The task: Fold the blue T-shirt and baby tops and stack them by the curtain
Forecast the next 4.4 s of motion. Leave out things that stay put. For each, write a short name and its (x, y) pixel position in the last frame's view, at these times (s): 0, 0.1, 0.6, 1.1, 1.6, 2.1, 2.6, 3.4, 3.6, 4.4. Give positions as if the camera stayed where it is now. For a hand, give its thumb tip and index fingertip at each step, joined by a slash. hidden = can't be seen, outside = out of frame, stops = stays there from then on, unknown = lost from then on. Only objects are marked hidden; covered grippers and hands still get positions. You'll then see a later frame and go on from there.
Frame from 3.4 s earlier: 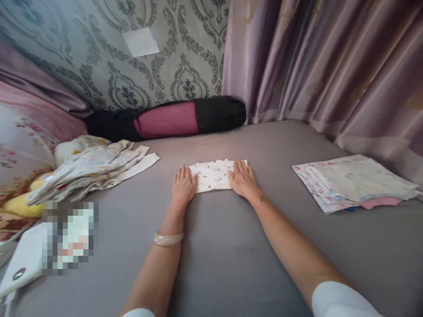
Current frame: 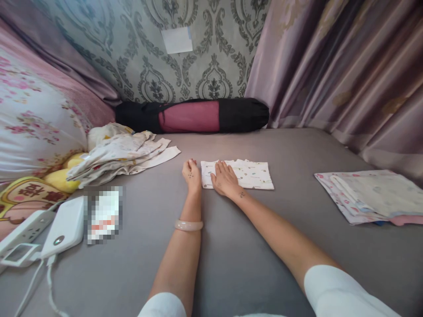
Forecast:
folded white baby top with small coloured print: (233, 174) (233, 174) (233, 174) (233, 174) (233, 174) (233, 174) (233, 174) (233, 176) (233, 175) (237, 159)
left hand: (190, 160)/(194, 160) (189, 160)/(193, 160) (187, 159)/(192, 159) (225, 170)/(228, 162) (229, 172)/(230, 165) (232, 175)/(231, 168) (224, 172)/(220, 165) (214, 166)/(213, 163) (213, 166)/(213, 166) (212, 150)/(212, 148)
right hand: (212, 174)/(217, 164) (210, 173)/(215, 163) (200, 174)/(202, 164) (232, 171)/(232, 162) (235, 172)/(234, 163) (241, 172)/(242, 163) (248, 170)/(253, 163) (254, 166)/(253, 163) (255, 167)/(253, 164) (266, 151)/(262, 149)

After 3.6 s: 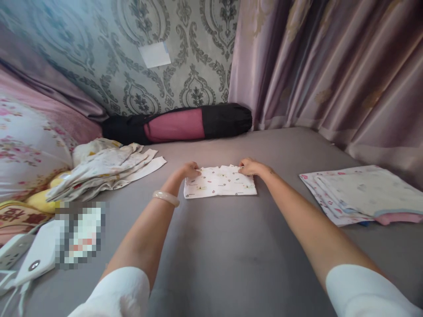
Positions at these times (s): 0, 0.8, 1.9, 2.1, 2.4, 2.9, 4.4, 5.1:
folded white baby top with small coloured print: (219, 181) (218, 166) (218, 189) stops
left hand: (199, 174)/(198, 173) (191, 159)/(192, 157) (187, 205)/(198, 201) (201, 205)/(203, 201) (209, 203)/(214, 202) (214, 188)/(212, 195) (216, 185)/(210, 176) (210, 185)/(202, 177)
right hand: (240, 172)/(239, 169) (246, 155)/(242, 154) (256, 199)/(246, 198) (245, 201)/(239, 199) (229, 205)/(222, 203) (224, 188)/(224, 193) (226, 186)/(227, 174) (230, 184)/(233, 174)

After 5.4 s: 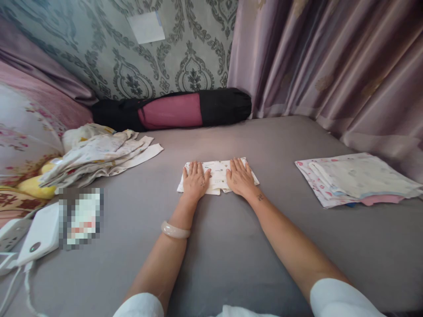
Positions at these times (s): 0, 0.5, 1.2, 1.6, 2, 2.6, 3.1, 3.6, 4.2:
left hand: (209, 171)/(200, 163) (204, 170)/(195, 163) (192, 164)/(189, 160) (188, 162)/(190, 165) (182, 161)/(187, 167) (178, 161)/(185, 165) (177, 160)/(184, 163) (176, 160)/(183, 163) (166, 160)/(174, 162)
right hand: (229, 170)/(232, 161) (232, 169)/(236, 159) (235, 166)/(238, 155) (233, 169)/(237, 159) (220, 171)/(223, 161) (209, 170)/(211, 161) (202, 171)/(205, 162) (197, 174)/(202, 163) (188, 175)/(193, 164)

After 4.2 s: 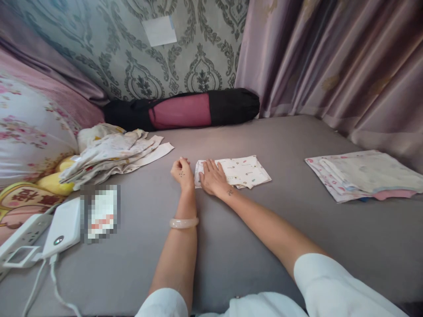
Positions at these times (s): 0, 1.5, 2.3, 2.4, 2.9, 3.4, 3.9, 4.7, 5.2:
left hand: (181, 157)/(187, 159) (212, 163)/(215, 159) (225, 170)/(227, 163) (227, 171)/(228, 164) (225, 170)/(224, 163) (221, 167)/(218, 160) (218, 168)/(213, 162) (200, 170)/(196, 174) (207, 168)/(201, 171)
right hand: (201, 172)/(205, 162) (218, 169)/(217, 160) (230, 167)/(231, 158) (231, 168)/(232, 160) (236, 166)/(237, 159) (239, 165)/(242, 156) (241, 165)/(245, 158) (258, 164)/(259, 167) (258, 169)/(257, 169)

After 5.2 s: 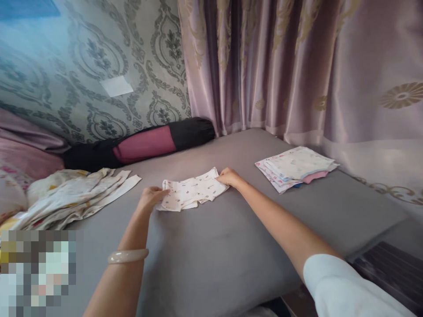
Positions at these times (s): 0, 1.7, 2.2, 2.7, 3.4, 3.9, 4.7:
folded white baby top with small coloured print: (192, 191) (302, 159) (298, 161) stops
left hand: (170, 190)/(165, 194) (278, 164)/(276, 167) (259, 178)/(257, 178) (207, 195)/(202, 196) (190, 202)/(187, 203) (188, 201)/(187, 202) (165, 201)/(164, 204)
right hand: (218, 180)/(218, 181) (324, 148)/(324, 143) (315, 156)/(319, 150) (310, 156)/(317, 157) (278, 159)/(285, 156) (278, 160)/(281, 152) (200, 192)/(202, 184)

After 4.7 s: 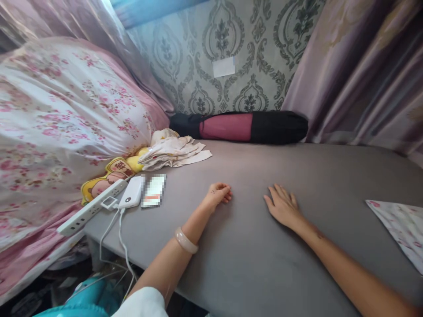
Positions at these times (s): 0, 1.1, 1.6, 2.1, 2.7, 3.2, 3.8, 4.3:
cream long-sleeved printed baby top: (171, 149) (172, 148) (172, 146) (187, 138) (230, 154) (260, 170) (255, 169) (274, 190)
left hand: (233, 187)/(231, 190) (159, 154)/(151, 155) (156, 148)/(152, 149) (181, 127)/(180, 124) (240, 126)/(237, 122) (285, 155)/(284, 142) (259, 147)/(256, 149) (258, 151)/(255, 154)
right hand: (267, 197)/(269, 188) (256, 195)/(260, 187) (256, 195)/(260, 187) (256, 195)/(259, 187) (260, 192)/(258, 185) (262, 178)/(260, 181) (271, 174)/(268, 175) (303, 169)/(295, 169)

